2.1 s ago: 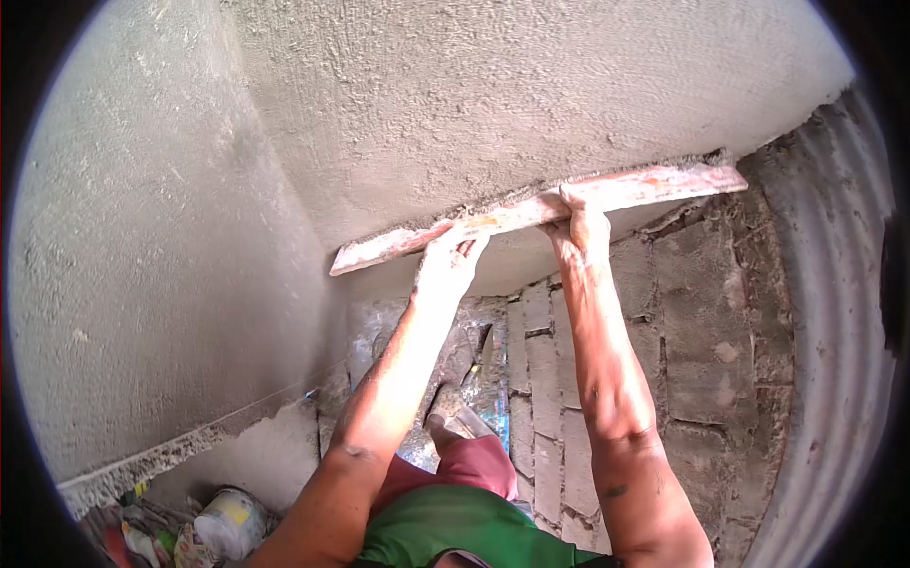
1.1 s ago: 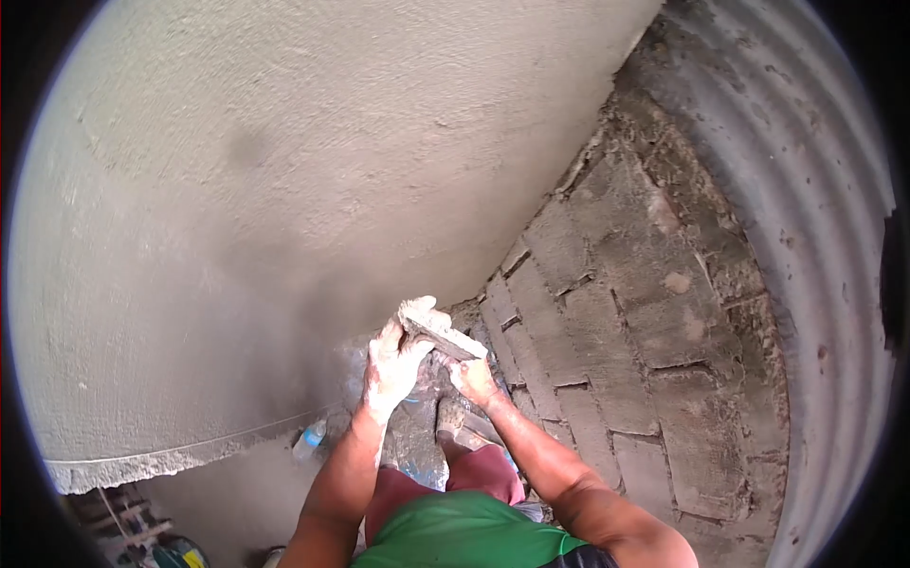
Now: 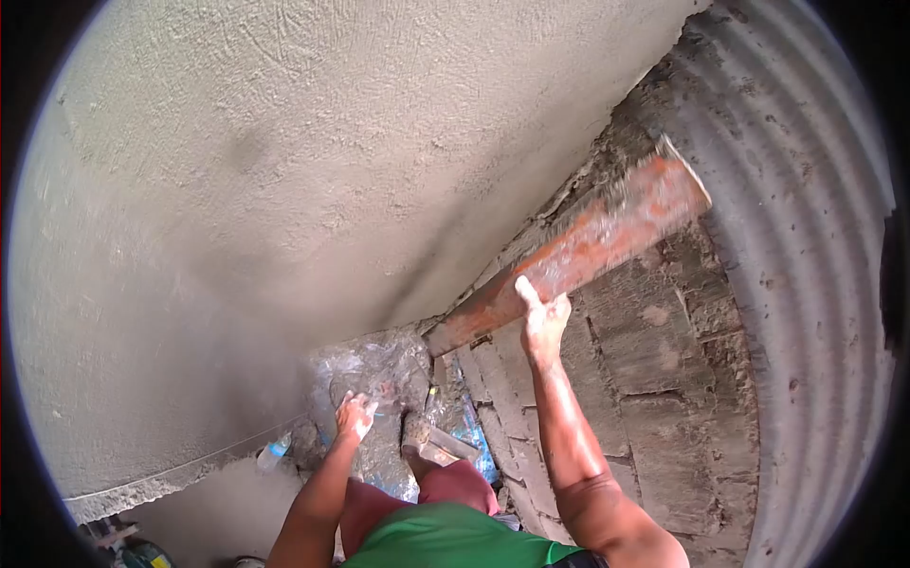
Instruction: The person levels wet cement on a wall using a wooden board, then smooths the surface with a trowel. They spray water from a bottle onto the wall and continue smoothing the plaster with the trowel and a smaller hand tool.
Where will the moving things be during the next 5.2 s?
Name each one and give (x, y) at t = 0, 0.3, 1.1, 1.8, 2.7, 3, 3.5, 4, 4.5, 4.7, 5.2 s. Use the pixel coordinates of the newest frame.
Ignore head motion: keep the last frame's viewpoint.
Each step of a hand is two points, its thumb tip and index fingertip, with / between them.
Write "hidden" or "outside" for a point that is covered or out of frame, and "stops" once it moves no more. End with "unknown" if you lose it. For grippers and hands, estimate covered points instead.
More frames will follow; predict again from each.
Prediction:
long reddish leveling board: (576, 256) (597, 177) (558, 197) (488, 219) (448, 283) (443, 276) (358, 245) (142, 254) (141, 251) (177, 255) (292, 262)
left hand: (375, 406)/(364, 397) (341, 454)/(334, 441) (510, 245)/(517, 238) (428, 277)/(428, 270) (372, 371)/(343, 330) (417, 385)/(381, 350) (385, 362)/(361, 350) (206, 302)/(200, 295) (208, 280)/(201, 284) (249, 289)/(245, 296) (352, 295)/(344, 304)
right hand: (523, 283)/(534, 272) (580, 187)/(591, 179) (553, 176)/(561, 171) (457, 214)/(469, 204) (404, 314)/(410, 309) (395, 329)/(405, 315) (351, 358)/(360, 321) (456, 368)/(451, 356) (514, 365)/(509, 364) (505, 370)/(499, 369) (513, 368)/(508, 366)

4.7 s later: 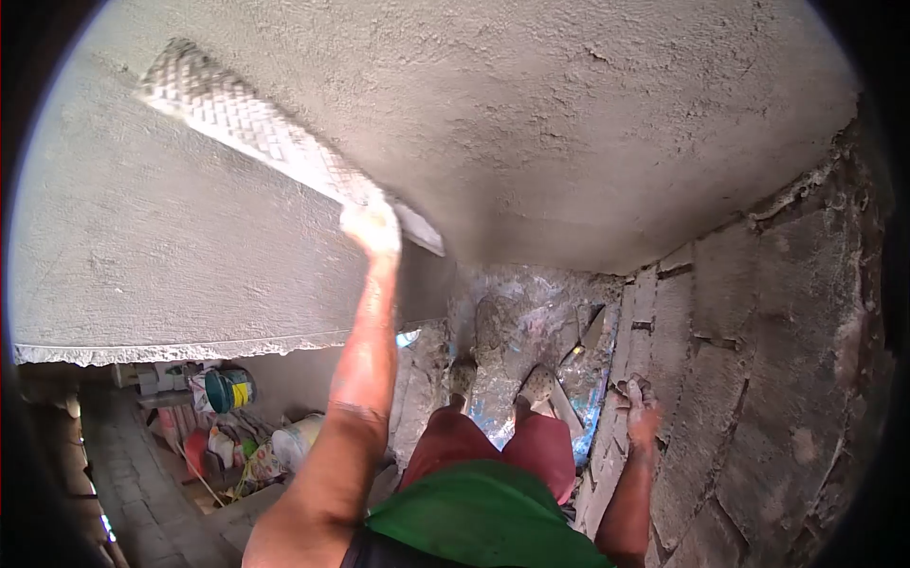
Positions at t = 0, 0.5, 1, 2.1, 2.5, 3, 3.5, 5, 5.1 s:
long reddish leveling board: (299, 153) (443, 173) (261, 161) (536, 107) (698, 237) (685, 277) (701, 266) (610, 266) (604, 265)
left hand: (376, 195)/(371, 201) (503, 227)/(492, 234) (353, 223)/(341, 211) (551, 208)/(517, 177) (606, 273)/(606, 230) (619, 314)/(625, 326) (660, 272)/(660, 268) (584, 268)/(581, 268) (576, 267)/(574, 266)
right hand: (633, 384)/(631, 378) (640, 388)/(640, 381) (562, 327)/(569, 312) (510, 172)/(526, 164) (639, 257)/(650, 242) (675, 276)/(680, 278) (685, 267)/(697, 263) (604, 258)/(609, 253) (598, 257)/(603, 253)

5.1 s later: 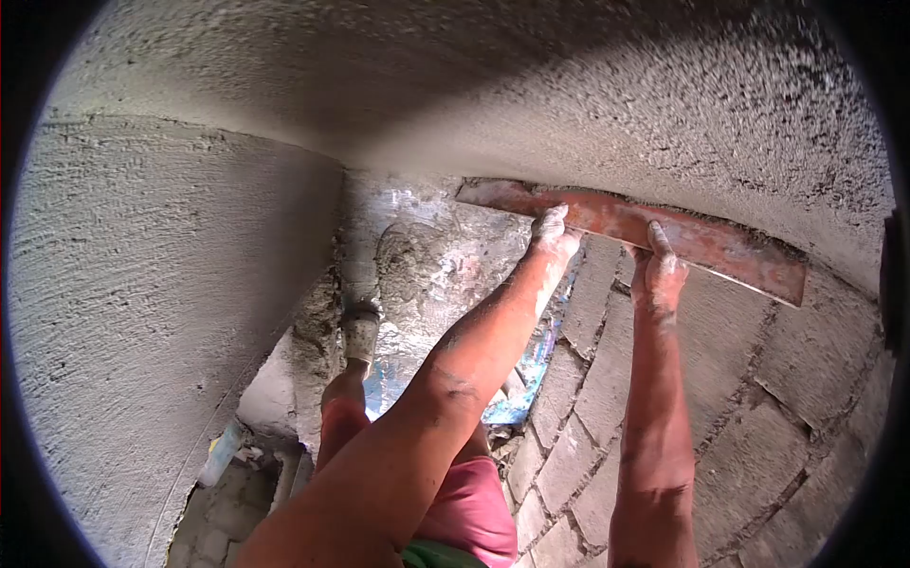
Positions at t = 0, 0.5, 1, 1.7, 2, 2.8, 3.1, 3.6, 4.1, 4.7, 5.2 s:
long reddish leveling board: (633, 223) (592, 211) (585, 207) (642, 476) (640, 468) (473, 348) (192, 277) (159, 156) (184, 163) (174, 152) (271, 156)
left hand: (565, 203)/(555, 197) (517, 191)/(515, 183) (469, 181)/(473, 170) outside/(674, 547) (589, 491)/(590, 410) (509, 391)/(489, 359) (332, 300)/(309, 280) (263, 153)/(246, 162) (274, 152)/(260, 152) (324, 167)/(299, 152) (413, 176)/(390, 162)
right hand: (656, 226)/(659, 217) (619, 217)/(625, 208) (612, 221)/(615, 204) (560, 442)/(582, 422) (597, 486)/(613, 461) (485, 427)/(502, 397) (477, 454)/(503, 415) (548, 457)/(556, 440) (326, 215)/(308, 212) (334, 175)/(325, 168) (431, 184)/(423, 174)

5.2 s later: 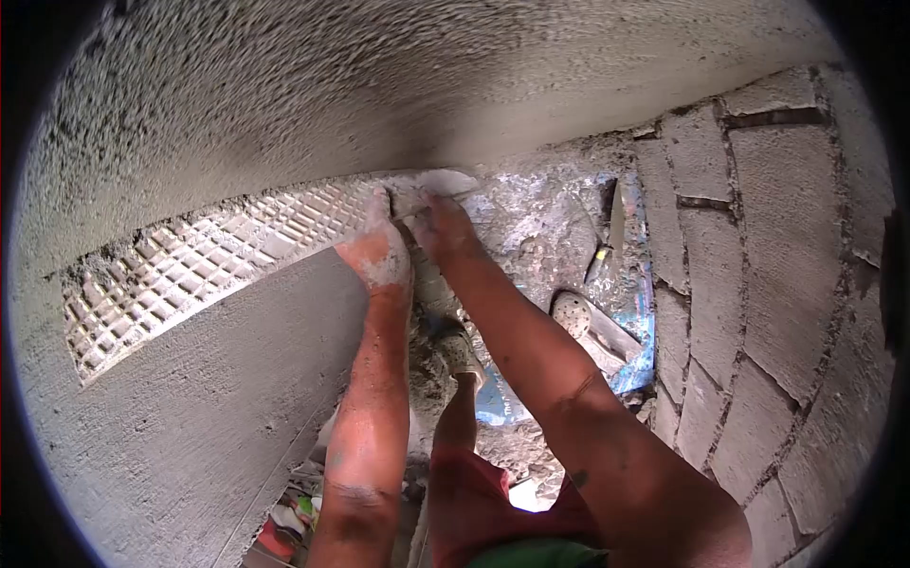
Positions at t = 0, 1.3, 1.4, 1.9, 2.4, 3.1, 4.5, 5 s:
long reddish leveling board: (270, 234) (398, 398) (447, 370) (426, 371) (466, 247) (745, 370) (807, 102) (725, 101)
left hand: (374, 195)/(355, 194) (427, 431)/(413, 393) (486, 383)/(470, 351) (495, 374)/(469, 344) (416, 287)/(412, 263) (736, 402)/(740, 319) (722, 115)/(711, 104) (637, 128)/(631, 120)
right hand: (426, 188)/(417, 183) (542, 295)/(519, 291) (550, 316)/(528, 317) (558, 329)/(523, 334) (562, 202)/(557, 197) (668, 360)/(691, 321) (789, 102)/(787, 94) (693, 117)/(693, 118)

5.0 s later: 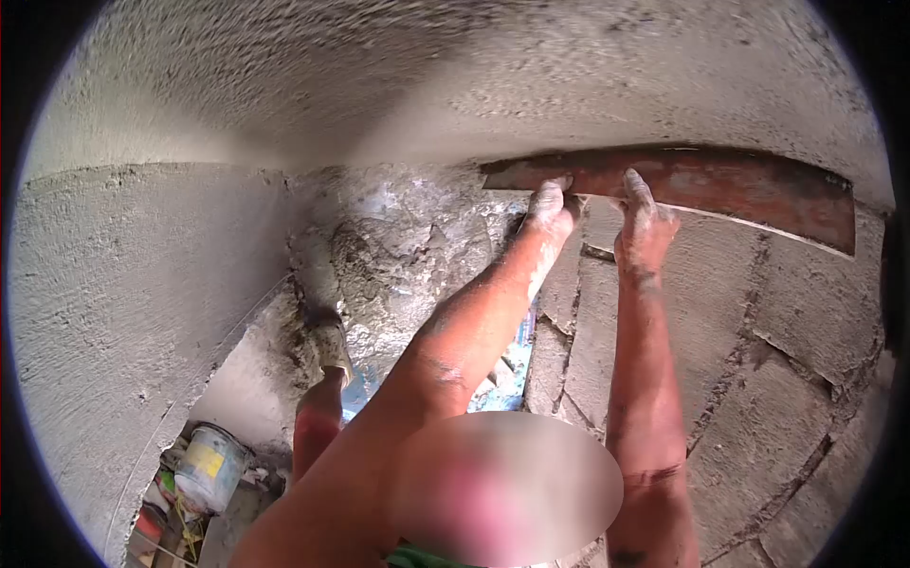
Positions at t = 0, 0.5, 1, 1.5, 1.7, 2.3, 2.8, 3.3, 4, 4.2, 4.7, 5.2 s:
long reddish leveling board: (668, 177) (584, 252) (544, 362) outside outside outside (547, 564) (541, 548) (537, 537) stops
left hand: (571, 175)/(567, 165) (474, 251)/(483, 250) (308, 455)/(313, 448) (519, 567)/(540, 553) outside (371, 397)/(372, 375) (261, 488)/(255, 476) (311, 512)/(300, 501) (283, 524)/(284, 515) (275, 535)/(272, 526) (279, 456)/(276, 451) (364, 447)/(373, 435)
right hand: (635, 183)/(633, 183) (584, 257)/(590, 239) (522, 375)/(536, 361) outside unknown

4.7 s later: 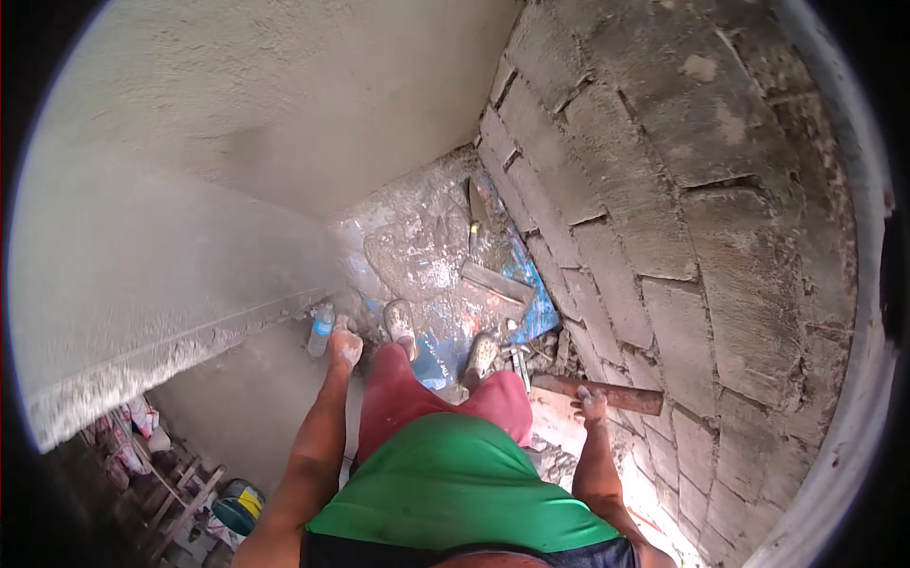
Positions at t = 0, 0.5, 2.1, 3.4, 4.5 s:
plastic water bottle with blue label: (320, 329) (320, 329) (370, 308) hidden (263, 205)
rectangular wooden float trowel: (495, 290) (495, 290) (515, 305) (596, 203) outside
left hand: (355, 329)/(351, 324) (402, 301)/(409, 302) (361, 308)/(367, 310) unknown
right hand: (580, 387)/(579, 388) (488, 330)/(490, 317) (533, 322)/(539, 321) (623, 214)/(619, 206) outside

